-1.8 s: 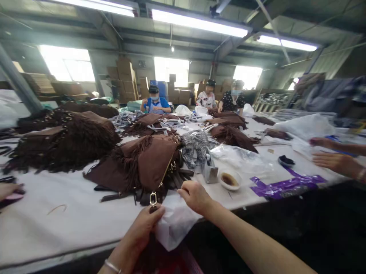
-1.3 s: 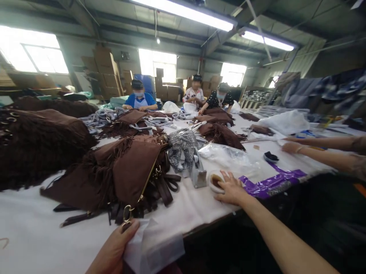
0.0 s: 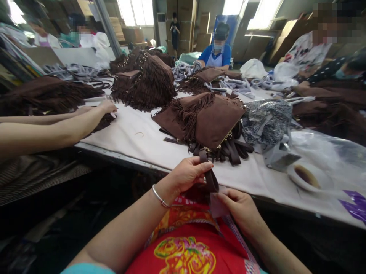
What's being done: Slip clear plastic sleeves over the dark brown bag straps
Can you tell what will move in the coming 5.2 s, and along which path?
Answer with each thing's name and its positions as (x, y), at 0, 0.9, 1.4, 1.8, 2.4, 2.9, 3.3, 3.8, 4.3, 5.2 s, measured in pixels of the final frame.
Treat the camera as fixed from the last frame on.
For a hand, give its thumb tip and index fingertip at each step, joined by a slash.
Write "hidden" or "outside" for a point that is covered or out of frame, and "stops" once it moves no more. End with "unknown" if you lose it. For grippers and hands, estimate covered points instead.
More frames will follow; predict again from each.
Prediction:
brown fringed bag with wrist strap: (216, 122) (226, 126) (225, 125) (225, 125) (220, 123) stops
long clear plastic sleeve: (219, 204) (234, 221) (234, 222) (235, 222) (233, 223) (225, 203) (218, 192) (211, 187) (217, 188) (204, 184)
left hand: (212, 165)/(211, 167) (234, 189)/(232, 186) (239, 193)/(239, 189) (237, 203)/(236, 199) (216, 154)/(219, 158) (218, 155)/(223, 157) (212, 147)/(212, 154) (210, 149)/(209, 157) (212, 155)/(212, 159) (218, 174)/(212, 176)
right hand: (217, 194)/(215, 199) (238, 215)/(233, 221) (236, 215)/(231, 219) (234, 213)/(227, 210) (235, 215)/(227, 214) (220, 170)/(215, 173) (214, 162)/(212, 164) (210, 152)/(210, 155) (212, 155)/(213, 159) (211, 147)/(212, 151)

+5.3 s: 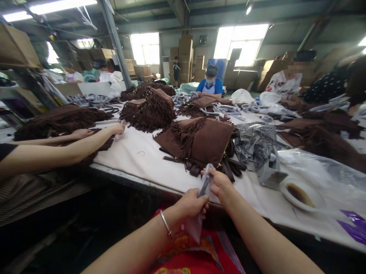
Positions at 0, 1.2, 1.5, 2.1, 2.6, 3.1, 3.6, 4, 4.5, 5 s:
brown fringed bag with wrist strap: (210, 142) (210, 142) (209, 142) (209, 145) (209, 148) (208, 152) stops
long clear plastic sleeve: (200, 202) (192, 207) (206, 179) (209, 174) (187, 229) (175, 234) (182, 217) (187, 205) (187, 207) (181, 216)
left hand: (210, 196)/(206, 201) (207, 186)/(205, 190) (211, 183)/(204, 191) unknown
right hand: (207, 165)/(207, 168) (212, 170)/(210, 174) (206, 169)/(211, 174) (205, 170)/(213, 177) (210, 179)/(210, 180) (199, 192)/(198, 193) (200, 192)/(200, 195) (288, 163)/(286, 165) (281, 170)/(281, 173) (280, 182)/(277, 184)

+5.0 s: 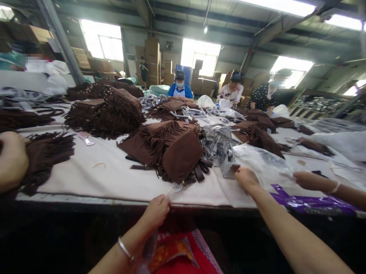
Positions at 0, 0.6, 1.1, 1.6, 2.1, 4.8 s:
brown fringed bag with wrist strap: (182, 156) (178, 161) (177, 160) (180, 163) (180, 164) (183, 166)
long clear plastic sleeve: (154, 232) (167, 203) (166, 199) (152, 254) (157, 253) (177, 206)
left hand: (171, 196)/(171, 206) (163, 211)/(165, 212) (162, 210)/(165, 203) (167, 209)/(170, 217) (170, 213)/(171, 218) unknown
right hand: (238, 174)/(237, 177) (165, 200)/(171, 211) (166, 201)/(173, 209) (171, 210)/(171, 211) (171, 210)/(173, 213) (174, 214)/(179, 220)

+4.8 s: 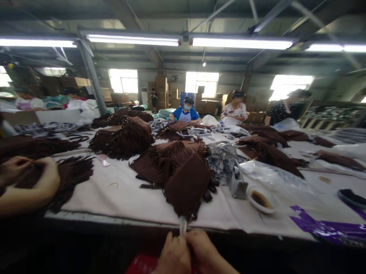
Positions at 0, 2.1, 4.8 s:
brown fringed bag with wrist strap: (188, 185) (194, 175) hidden
long clear plastic sleeve: (183, 228) (173, 209) (173, 209)
right hand: (180, 237)/(185, 245) (187, 209)/(188, 205) unknown

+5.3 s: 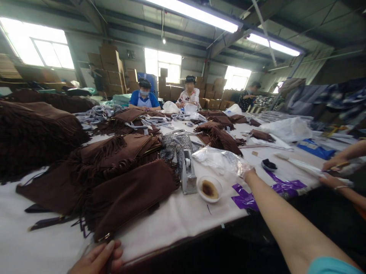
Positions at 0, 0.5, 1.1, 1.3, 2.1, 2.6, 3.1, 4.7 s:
brown fringed bag with wrist strap: hidden hidden (111, 213) (109, 217) (104, 225) (101, 228) (102, 228) (118, 218)
short clear plastic sleeve: hidden (251, 182) outside outside outside outside outside outside

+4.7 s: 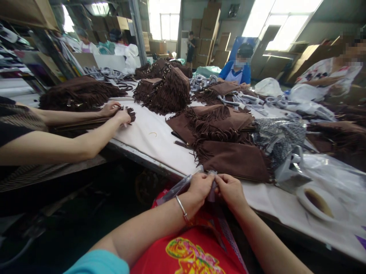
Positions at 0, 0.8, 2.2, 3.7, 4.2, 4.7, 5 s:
short clear plastic sleeve: (212, 186) (205, 178) (206, 180) (210, 180) (209, 176) stops
left hand: (215, 173)/(215, 182) (207, 181)/(210, 183) (205, 186)/(206, 186) (210, 180)/(207, 190) (210, 176)/(209, 182) stops
right hand: (215, 176)/(213, 179) (211, 178)/(209, 178) (209, 182)/(209, 181) (254, 194)/(248, 183) unknown

